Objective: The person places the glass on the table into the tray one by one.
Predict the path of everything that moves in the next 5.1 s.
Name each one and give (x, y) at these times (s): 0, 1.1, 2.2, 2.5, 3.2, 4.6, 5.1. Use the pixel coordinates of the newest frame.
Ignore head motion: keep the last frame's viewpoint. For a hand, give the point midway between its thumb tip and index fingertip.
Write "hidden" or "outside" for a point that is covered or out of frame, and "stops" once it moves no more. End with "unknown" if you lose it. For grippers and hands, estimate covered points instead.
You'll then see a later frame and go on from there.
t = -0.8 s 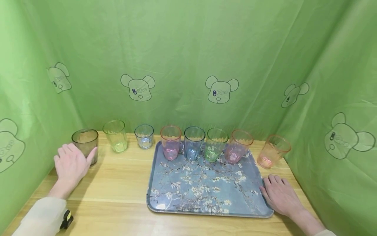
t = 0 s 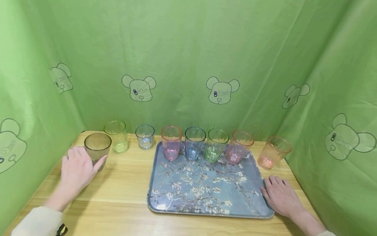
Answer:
smoky gray glass: (99, 150) (133, 155) (161, 158) (169, 159) (185, 162) (216, 170) (222, 170)
left hand: (105, 155) (138, 157) (166, 160) (174, 161) (190, 162) (219, 171) (225, 169)

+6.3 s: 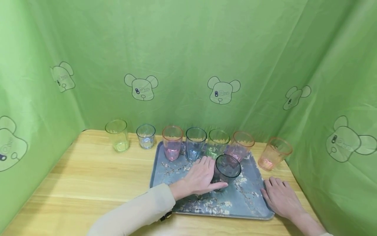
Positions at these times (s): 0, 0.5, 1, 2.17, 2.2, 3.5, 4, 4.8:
left hand: (229, 172) (218, 168) (202, 164) (163, 151) (163, 150) (156, 142) (156, 142) (157, 138)

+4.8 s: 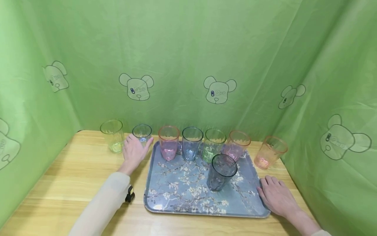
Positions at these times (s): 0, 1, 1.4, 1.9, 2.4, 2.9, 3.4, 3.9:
short blue glass: (142, 136) (143, 135) (144, 136) (143, 138) (145, 143) (146, 150) (147, 157) (157, 162)
left hand: (153, 138) (153, 137) (153, 137) (152, 139) (153, 145) (153, 152) (154, 160) (162, 164)

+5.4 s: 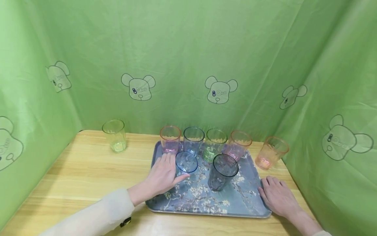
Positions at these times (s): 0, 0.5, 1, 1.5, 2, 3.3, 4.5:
short blue glass: (186, 167) (193, 170) (197, 172) stops
left hand: (190, 166) (197, 170) (201, 173) (201, 174) (199, 174) (172, 159) (127, 144)

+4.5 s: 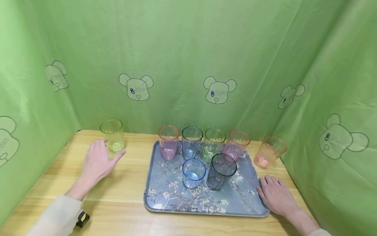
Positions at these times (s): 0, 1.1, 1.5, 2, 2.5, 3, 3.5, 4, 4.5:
light green glass: (113, 135) (113, 135) (113, 135) (113, 135) (114, 135) (115, 136) (119, 138) (124, 140) (131, 145)
left hand: (126, 144) (121, 139) (121, 138) (122, 137) (122, 137) (124, 138) (126, 139) (130, 143) (136, 147)

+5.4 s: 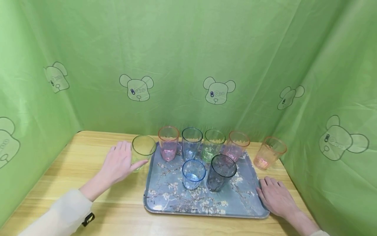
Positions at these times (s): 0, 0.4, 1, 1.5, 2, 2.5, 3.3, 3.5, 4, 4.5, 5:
light green glass: (143, 153) (149, 156) (159, 160) (166, 163) (171, 164) (172, 165) (169, 167) stops
left hand: (148, 155) (154, 158) (164, 161) (171, 162) (176, 164) (178, 166) (175, 166) (174, 167) (173, 169) (163, 174) (158, 181)

